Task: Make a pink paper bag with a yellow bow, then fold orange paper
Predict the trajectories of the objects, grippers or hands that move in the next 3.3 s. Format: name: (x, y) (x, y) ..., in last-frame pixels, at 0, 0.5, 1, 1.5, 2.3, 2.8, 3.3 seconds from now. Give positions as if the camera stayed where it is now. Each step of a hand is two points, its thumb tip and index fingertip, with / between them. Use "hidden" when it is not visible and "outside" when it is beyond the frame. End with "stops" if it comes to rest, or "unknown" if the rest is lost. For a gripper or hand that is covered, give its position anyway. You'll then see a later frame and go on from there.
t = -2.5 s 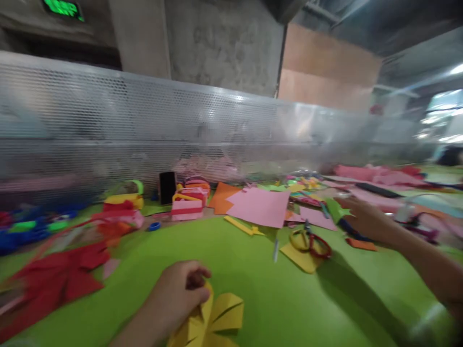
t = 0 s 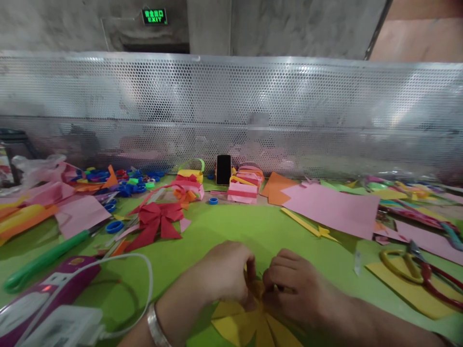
yellow paper bow: (255, 320) (254, 320) (254, 320) (255, 321) (260, 311) (267, 298) (280, 290)
left hand: (249, 314)/(251, 290) (251, 312)/(252, 290) (250, 316)/(251, 291) (250, 317)/(252, 293) (251, 312)/(248, 289) (271, 282)/(266, 261) (280, 280)/(272, 254)
right hand: (261, 289)/(271, 303) (263, 289)/(269, 303) (260, 292)/(269, 307) (268, 306)/(257, 314) (289, 294)/(262, 269) (274, 266)/(256, 253) (291, 266)/(273, 252)

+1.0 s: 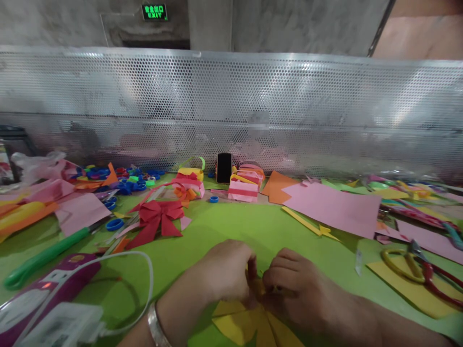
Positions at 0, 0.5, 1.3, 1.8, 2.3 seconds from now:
yellow paper bow: (255, 318) (255, 320) (261, 309) (268, 297) (282, 289)
left hand: (251, 314)/(252, 289) (251, 316)/(253, 291) (252, 310)/(249, 288) (272, 281)/(267, 260) (282, 279)/(273, 253)
right hand: (261, 290)/(269, 305) (269, 304)/(258, 313) (289, 292)/(263, 268) (275, 265)/(257, 251) (293, 265)/(275, 251)

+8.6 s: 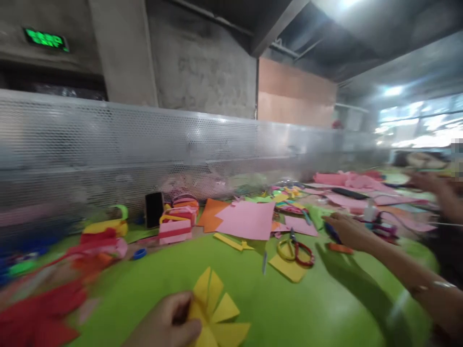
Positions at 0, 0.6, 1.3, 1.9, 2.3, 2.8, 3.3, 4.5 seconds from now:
yellow paper bow: (213, 313) (211, 326) (208, 337) (201, 341) (205, 346) (210, 346) outside (202, 309)
left hand: (204, 326)/(205, 312) (203, 337)/(212, 318) (207, 332)/(212, 317) (213, 318)/(208, 305) (208, 329)/(215, 314) (213, 328)/(213, 313) (210, 334)/(213, 302) (184, 291)/(190, 272)
right hand: (331, 230)/(313, 221) (212, 281)/(209, 285) (213, 287)/(210, 300) (205, 301)/(205, 321) (205, 307)/(191, 309) (204, 303)/(199, 315) (206, 308)/(193, 313) (213, 300)/(206, 276)

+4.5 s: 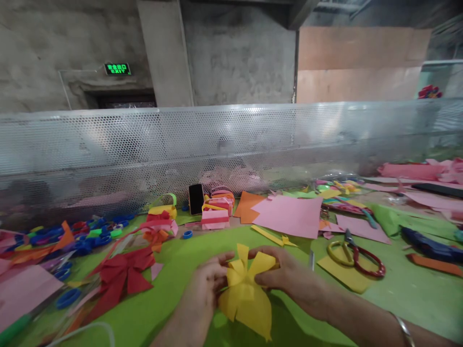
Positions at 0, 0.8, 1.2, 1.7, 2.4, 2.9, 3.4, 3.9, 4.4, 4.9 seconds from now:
yellow paper bow: (247, 287) (244, 289) (247, 295) (245, 275) (247, 284) (245, 281) (248, 283) (247, 278) (247, 273) (246, 278)
dark blue hot glue gun: (430, 247) (430, 247) (430, 247) hidden hidden (297, 296) (297, 299) (297, 300) (432, 226) hidden
left hand: (230, 268)/(233, 253) (247, 291)/(243, 266) (251, 287)/(243, 279) (247, 280)/(242, 265) (250, 293)/(250, 272) (251, 294)/(251, 274) (252, 296)/(253, 275) unknown
right hand: (258, 281)/(248, 259) (259, 278)/(247, 255) (256, 257)/(249, 241) unknown

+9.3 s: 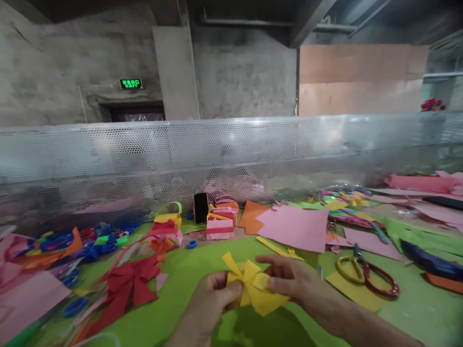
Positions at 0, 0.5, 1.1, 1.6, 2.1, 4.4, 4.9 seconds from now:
yellow paper bow: (252, 284) (247, 287) (251, 291) (272, 259) (276, 277) (245, 283) (246, 285)
dark blue hot glue gun: (433, 263) (433, 263) (433, 263) (433, 263) (433, 263) hidden (355, 318)
left hand: (250, 284)/(250, 284) (256, 286)/(250, 284) (244, 289)/(240, 268) (198, 252)/(197, 247) (213, 264)/(213, 263) (236, 275)/(232, 277) (244, 282)/(241, 281)
right hand: (265, 280)/(255, 261) (263, 290)/(254, 263) (269, 293)/(254, 263) (288, 259)/(275, 235) (289, 268)/(269, 242) unknown

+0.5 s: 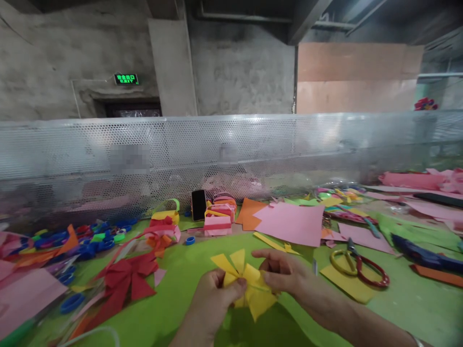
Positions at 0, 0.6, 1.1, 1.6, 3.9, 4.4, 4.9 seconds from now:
yellow paper bow: (245, 280) (248, 284) (269, 253) (272, 270) (242, 277) stops
dark blue hot glue gun: (423, 255) (423, 255) (423, 255) (423, 255) hidden (347, 306) (321, 311)
left hand: (253, 279)/(247, 277) (241, 282)/(237, 262) (196, 247)/(195, 243) (210, 259)/(211, 258) (233, 270)/(230, 271) (241, 276)/(238, 275) (240, 275)/(238, 275)
right hand: (260, 282)/(251, 258) (265, 286)/(251, 257) (284, 253)/(272, 230) (284, 261)/(266, 237) unknown

